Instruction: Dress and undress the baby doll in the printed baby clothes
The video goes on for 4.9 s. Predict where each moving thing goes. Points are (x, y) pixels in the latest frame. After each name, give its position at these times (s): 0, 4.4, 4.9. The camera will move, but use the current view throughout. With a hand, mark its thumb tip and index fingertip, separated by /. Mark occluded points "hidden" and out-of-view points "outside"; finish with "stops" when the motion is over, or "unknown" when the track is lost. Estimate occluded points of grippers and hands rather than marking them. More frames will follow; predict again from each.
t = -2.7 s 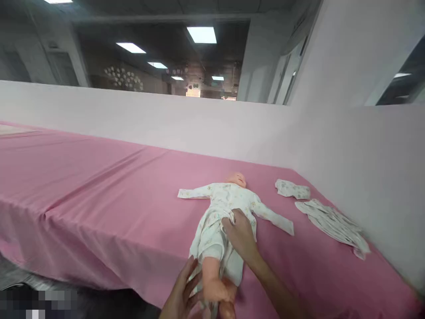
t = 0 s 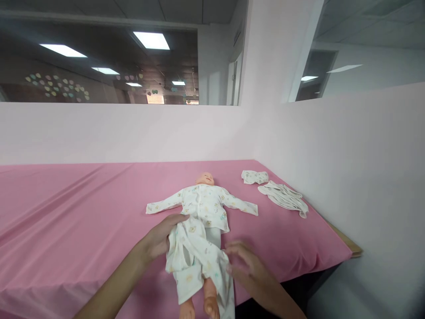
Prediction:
printed baby pants: (197, 259) (210, 270) (212, 281)
left hand: (191, 218)/(196, 221) (207, 265)/(209, 263) (211, 262)/(208, 266)
right hand: (228, 263)/(223, 252) (235, 257)/(230, 256) (217, 253)/(204, 259)

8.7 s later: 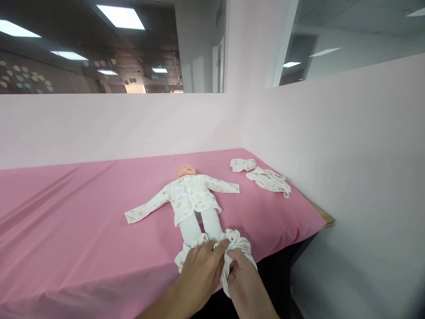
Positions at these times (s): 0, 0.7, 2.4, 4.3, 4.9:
printed baby pants: (219, 253) (216, 256) (219, 254) (207, 251) (206, 237)
left hand: (216, 255)/(228, 242) (226, 283)/(231, 261) (215, 246)/(217, 258) (200, 238)/(212, 221) (183, 216)/(186, 215)
right hand: (226, 240)/(223, 244) (236, 240)/(220, 235) unknown

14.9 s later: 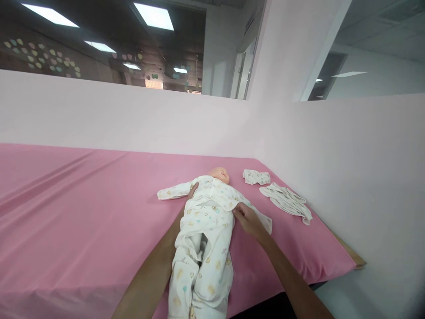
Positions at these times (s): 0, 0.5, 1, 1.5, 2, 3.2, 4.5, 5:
right hand: (234, 208)/(235, 215) (215, 205)/(211, 210) (197, 208)/(199, 208) (202, 193)/(201, 196) (211, 198)/(211, 198) (239, 235)/(243, 245) unknown

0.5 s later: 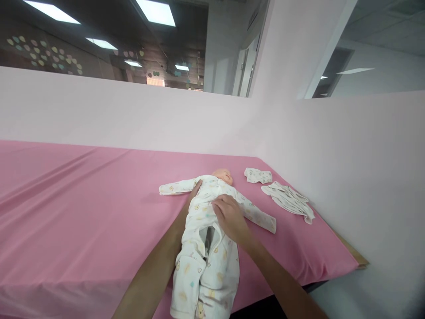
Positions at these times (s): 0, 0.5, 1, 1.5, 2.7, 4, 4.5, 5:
right hand: (217, 203)/(213, 209) (199, 206)/(201, 206) (203, 191)/(203, 194) (213, 196)/(213, 196) (241, 233)/(244, 243) unknown

